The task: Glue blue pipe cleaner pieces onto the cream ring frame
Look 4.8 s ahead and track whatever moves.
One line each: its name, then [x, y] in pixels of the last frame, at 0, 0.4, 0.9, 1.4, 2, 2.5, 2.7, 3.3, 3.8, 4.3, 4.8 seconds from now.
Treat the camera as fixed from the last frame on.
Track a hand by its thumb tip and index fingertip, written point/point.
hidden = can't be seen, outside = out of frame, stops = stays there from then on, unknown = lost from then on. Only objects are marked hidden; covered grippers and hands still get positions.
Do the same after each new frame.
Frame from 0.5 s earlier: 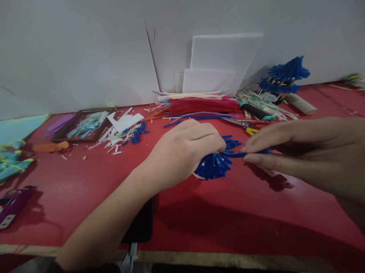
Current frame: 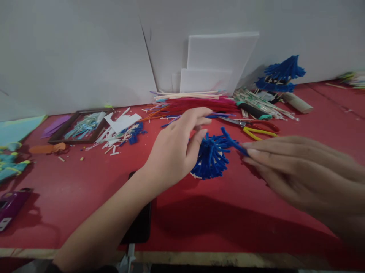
blue pipe cleaner piece: [236, 144] [222, 157] hidden hidden hidden hidden hidden hidden hidden hidden hidden
left hand: [202, 131]/[213, 119] [200, 148]/[209, 123] [210, 152]/[208, 129] [216, 153]/[208, 134] [217, 149]/[213, 136] [214, 150]/[214, 136] [214, 150]/[213, 136] [212, 151]/[213, 135] [213, 150]/[214, 137] [224, 152]/[215, 135] [214, 153]/[214, 134]
right hand: [251, 163]/[244, 161] [230, 168]/[230, 174] [225, 167]/[226, 175] [225, 166]/[226, 175] [223, 168]/[224, 175] [224, 168]/[222, 173] [223, 168]/[220, 172] [222, 169]/[217, 171] [221, 171]/[219, 172] [239, 157]/[234, 155] [291, 166]/[282, 154]

